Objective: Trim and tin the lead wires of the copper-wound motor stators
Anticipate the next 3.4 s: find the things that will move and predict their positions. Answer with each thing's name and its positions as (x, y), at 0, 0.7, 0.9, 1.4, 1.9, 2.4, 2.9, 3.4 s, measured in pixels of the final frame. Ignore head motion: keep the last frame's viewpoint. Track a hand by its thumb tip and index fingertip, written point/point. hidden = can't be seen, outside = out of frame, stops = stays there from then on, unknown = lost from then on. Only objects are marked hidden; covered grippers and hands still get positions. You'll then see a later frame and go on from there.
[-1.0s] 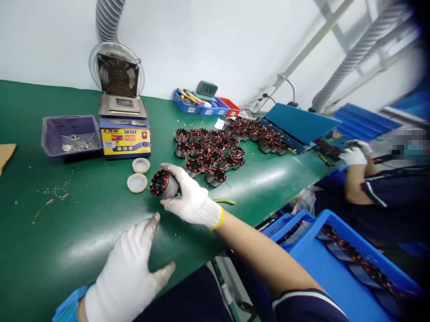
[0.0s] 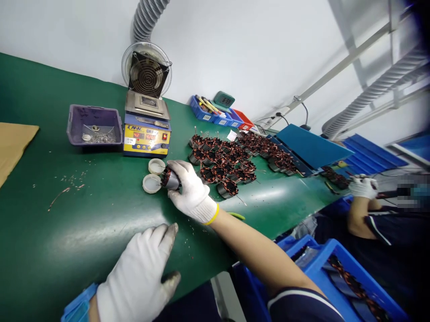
copper-wound motor stator: (172, 178) (167, 172) (161, 170) (168, 104) (145, 77) (162, 76) hidden hidden
left hand: (166, 263)/(175, 227) (164, 263)/(175, 229) (164, 262)/(175, 229) (164, 261)/(172, 229) (159, 252)/(168, 222) (164, 252)/(169, 222) (163, 254)/(168, 221) (161, 238)/(153, 203)
right hand: (174, 190)/(168, 162) (164, 173)/(157, 172) (157, 174)/(155, 172) (168, 111)/(162, 114) (148, 89)/(145, 90) (161, 80)/(162, 82) unknown

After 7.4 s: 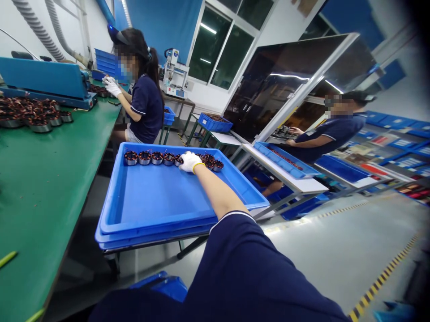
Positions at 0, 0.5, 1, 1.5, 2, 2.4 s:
copper-wound motor stator: (181, 162) (134, 221) hidden hidden hidden hidden

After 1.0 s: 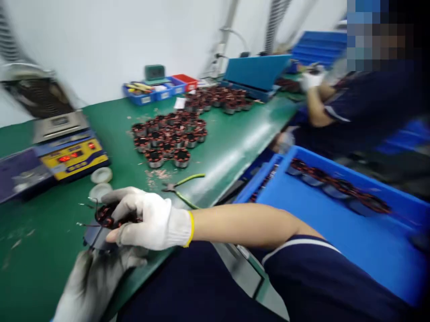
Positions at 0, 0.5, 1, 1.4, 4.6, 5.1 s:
copper-wound motor stator: (107, 225) (88, 232) (97, 230) (93, 172) hidden (398, 215)
left hand: (71, 241)/(96, 227) (75, 231)/(88, 227) (84, 229)/(98, 238) (89, 233)/(102, 221) unknown
right hand: (109, 239)/(123, 223) (105, 218)/(100, 207) (105, 224)/(94, 220) (97, 166)/(78, 160) unknown

